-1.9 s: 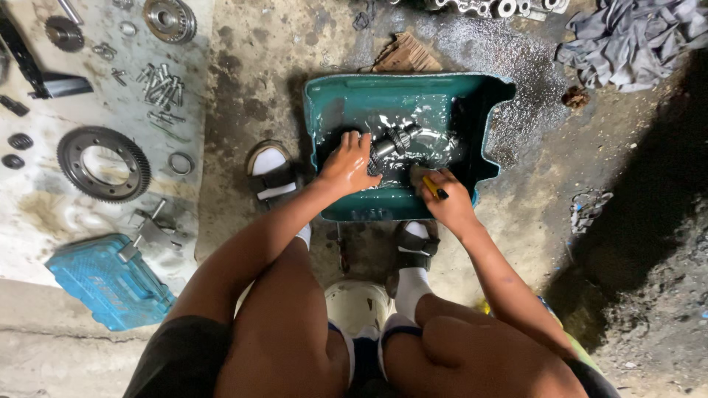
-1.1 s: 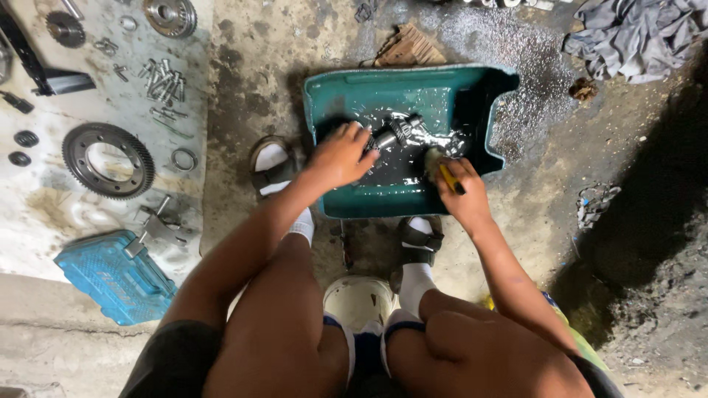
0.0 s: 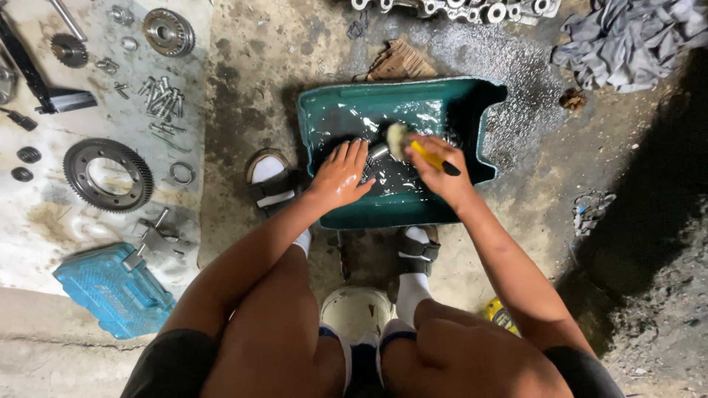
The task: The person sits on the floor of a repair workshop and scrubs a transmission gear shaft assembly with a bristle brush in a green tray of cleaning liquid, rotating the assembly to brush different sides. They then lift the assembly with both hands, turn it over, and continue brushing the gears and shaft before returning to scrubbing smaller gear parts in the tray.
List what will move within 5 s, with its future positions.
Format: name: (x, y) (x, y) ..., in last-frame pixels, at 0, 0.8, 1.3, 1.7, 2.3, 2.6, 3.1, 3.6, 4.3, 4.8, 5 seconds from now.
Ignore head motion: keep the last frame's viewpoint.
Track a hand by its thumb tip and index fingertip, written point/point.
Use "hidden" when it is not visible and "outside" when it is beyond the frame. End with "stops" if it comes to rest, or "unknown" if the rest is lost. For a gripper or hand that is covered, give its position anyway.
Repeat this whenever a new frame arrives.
metal transmission gear shaft assembly: (366, 156) (367, 154) (380, 189) (381, 182) (378, 161) (378, 159) (372, 157) (368, 143) (370, 140) (373, 154) (378, 173)
yellow-handled bristle brush: (423, 153) (412, 151) (413, 197) (427, 183) (434, 197) (437, 177) (429, 168) (415, 199) (431, 149) (450, 173) (449, 191)
left hand: (372, 181)/(362, 141) (375, 178)/(357, 137) (383, 195)/(376, 174) (377, 203)/(378, 162) (376, 181)/(371, 138) (374, 181)/(371, 139) (373, 179)/(362, 135) (370, 160)/(360, 121) (367, 167)/(361, 118) (369, 179)/(367, 131) (369, 194)/(375, 152)
right hand: (416, 150)/(416, 139) (408, 148)/(397, 121) (417, 188)/(413, 170) (421, 190)/(420, 165) (423, 194)/(426, 180) (428, 175)/(431, 160) (419, 164)/(422, 150) (412, 201)/(413, 183) (422, 144)/(423, 137) (437, 167)/(441, 155) (440, 186)/(444, 175)

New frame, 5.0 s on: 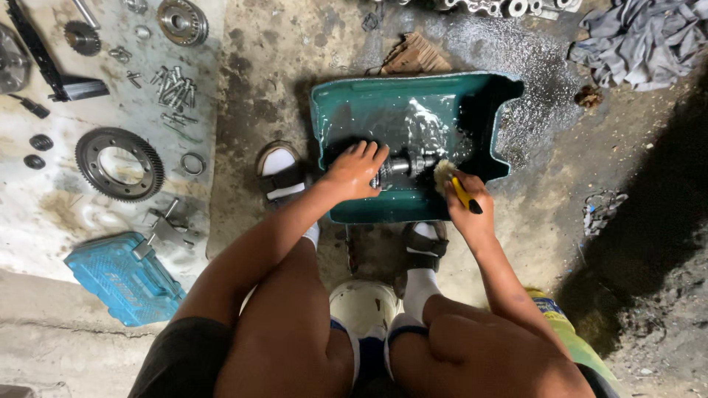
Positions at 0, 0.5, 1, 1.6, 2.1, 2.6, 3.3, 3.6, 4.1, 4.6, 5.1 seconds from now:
metal transmission gear shaft assembly: (386, 168) (384, 158) (383, 157) (381, 150) (380, 146) (376, 149) (380, 156) (381, 155) (388, 168) (391, 165) (385, 136)
yellow-handled bristle brush: (458, 188) (437, 192) (449, 158) (450, 152) (423, 188) (408, 148) (418, 166) (418, 170) (423, 173) (424, 174) (431, 181)
left hand: (377, 189)/(384, 147) (384, 176)/(388, 139) (385, 181)/(383, 140) (383, 175)/(377, 132) (380, 186)/(358, 132) (377, 180)/(354, 137) (380, 183)/(358, 137) (387, 187)/(356, 139) (388, 198)/(367, 151) (387, 197)/(364, 155) (385, 168)/(358, 131)
right hand: (449, 182)/(454, 171) (431, 203)/(441, 168) (440, 156)/(442, 140) (442, 154)/(444, 138) (422, 187)/(429, 167) (405, 162)/(394, 143) (408, 167)/(410, 154) (409, 169)/(410, 159) (416, 181)/(417, 168) (419, 173)/(419, 164) (438, 190)/(436, 160)

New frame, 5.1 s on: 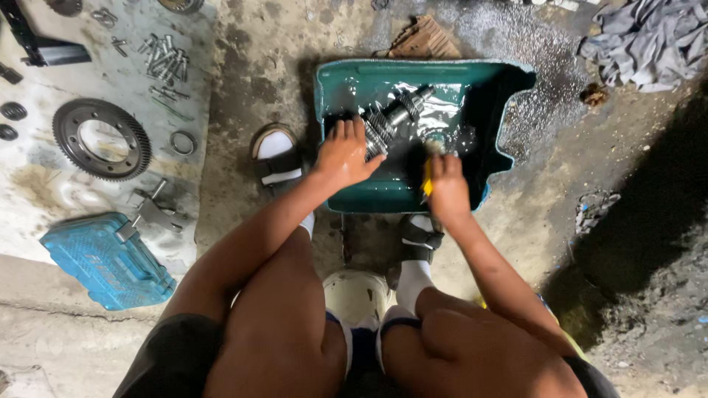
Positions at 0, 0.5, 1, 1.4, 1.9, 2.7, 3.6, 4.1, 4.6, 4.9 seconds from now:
metal transmission gear shaft assembly: (384, 124) (394, 152) (392, 154) (393, 155) (394, 156) (392, 158) (393, 161) (390, 162) (395, 157) (395, 157)
yellow-handled bristle brush: (429, 172) (430, 154) (414, 164) (426, 146) (430, 151) (430, 156) (428, 159) (414, 169) (462, 156) (439, 148)
left hand: (383, 157)/(357, 117) (383, 181)/(374, 132) (387, 186)/(373, 133) (385, 191)/(368, 135) (385, 197)/(371, 139) (383, 197)/(364, 139) (383, 196)/(370, 147) (382, 196)/(368, 148) (389, 191)/(357, 155) (386, 189)/(369, 156)
right hand: (435, 181)/(435, 151) (418, 152)/(419, 141) (409, 166)/(407, 159) (418, 154)/(414, 144) (415, 159)/(415, 152) (423, 162)/(424, 151) (420, 170)/(415, 154) (410, 167)/(407, 159) (454, 156)/(450, 143) (423, 129)/(429, 142)

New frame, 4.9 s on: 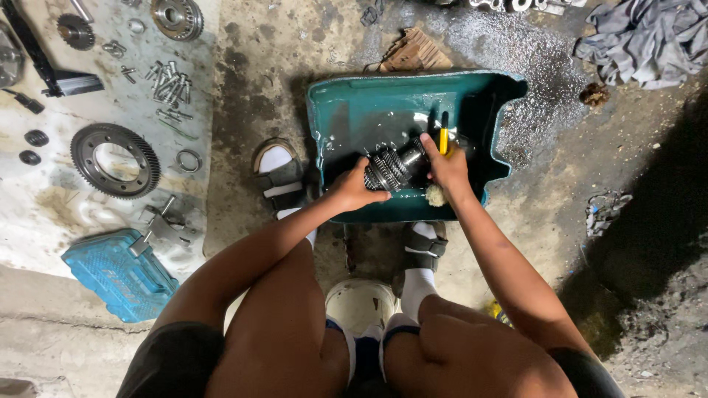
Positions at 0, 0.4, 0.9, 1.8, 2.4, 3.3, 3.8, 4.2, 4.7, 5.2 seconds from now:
metal transmission gear shaft assembly: (398, 165) (385, 144) (395, 162) (394, 170) (393, 167) (398, 171) (399, 168) (399, 167) (386, 142) (384, 143)
yellow-handled bristle brush: (441, 155) (438, 143) (447, 189) (427, 169) (415, 174) (426, 153) (456, 140) (448, 158) (444, 135) (445, 150)
left hand: (389, 197)/(372, 165) (372, 175)/(352, 143) (377, 196)/(363, 148) (382, 193)/(366, 150) (387, 190)/(372, 151) (388, 204)/(372, 154) (391, 198)/(359, 157) (384, 196)/(369, 154) (376, 170)/(354, 128) (378, 174)/(353, 134)
right hand: (424, 137)/(432, 149) (419, 129)/(423, 134) (429, 186)/(440, 169) (416, 167)/(419, 155) (414, 175)/(414, 163) (414, 160)/(422, 154) (444, 139)/(448, 151) (434, 148)/(426, 143) (426, 132)/(421, 119) (430, 141)/(428, 129)

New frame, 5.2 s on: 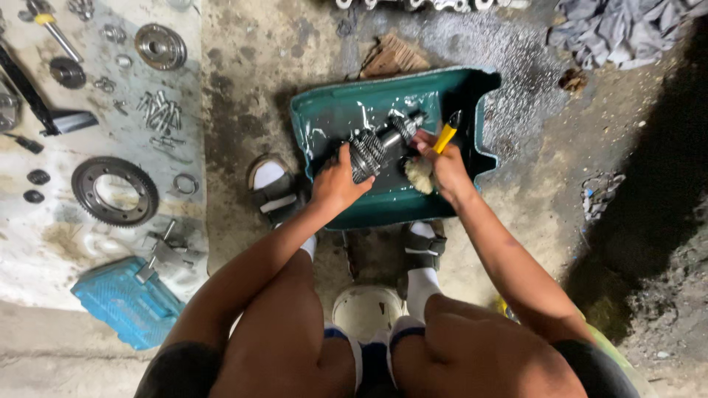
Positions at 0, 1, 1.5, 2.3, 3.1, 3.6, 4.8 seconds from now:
metal transmission gear shaft assembly: (375, 148) (379, 145) (381, 146) (392, 167) (388, 148) stops
yellow-handled bristle brush: (436, 149) (441, 174) (398, 178) (456, 182) (430, 186) (395, 235) (411, 190)
left hand: (372, 179)/(344, 143) (377, 180)/(345, 143) (376, 186)/(349, 141) (378, 193)/(365, 150) (381, 183)/(353, 140) (387, 184)/(360, 153) (376, 173)/(355, 142)
right hand: (420, 142)/(417, 131) (427, 168)/(434, 146) (388, 181)/(384, 164) (441, 186)/(448, 179) (409, 190)/(406, 181) (386, 232)/(372, 209) (412, 198)/(413, 168)

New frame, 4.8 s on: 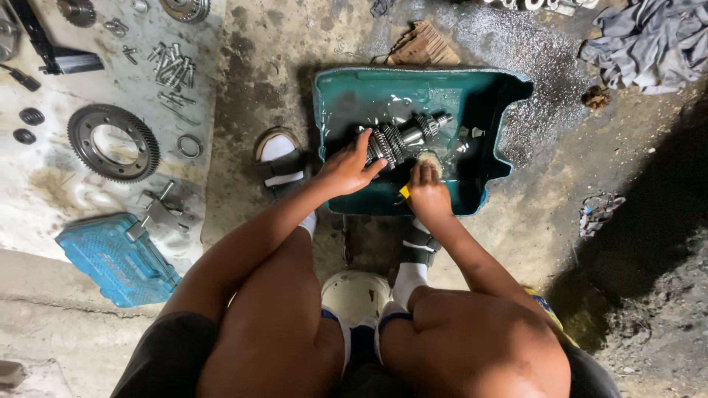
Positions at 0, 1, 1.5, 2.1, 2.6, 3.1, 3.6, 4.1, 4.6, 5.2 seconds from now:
metal transmission gear shaft assembly: (398, 142) (399, 142) (398, 143) (397, 141) (389, 135) (387, 140) (382, 128) (439, 101) (421, 78) (460, 46)
yellow-handled bristle brush: (414, 184) (424, 228) (426, 236) (451, 175) (428, 171) (443, 164) (431, 162) outside (550, 188) (522, 186)
left hand: (383, 162)/(366, 127) (375, 153)/(368, 130) (377, 152)/(367, 126) (378, 152)/(362, 134) (401, 145)/(397, 134) (416, 149)/(393, 136) (418, 122)/(401, 112) (565, 66)/(498, 69) (524, 32)/(477, 10) (563, 4)/(505, 24)
right hand: (414, 191)/(419, 161) (413, 236)/(397, 218) (414, 242)/(393, 224) (443, 176)/(441, 165) (417, 164)/(413, 160) (434, 160)/(439, 148) (417, 159)/(415, 144) outside (537, 163)/(541, 164) (524, 161)/(524, 162)

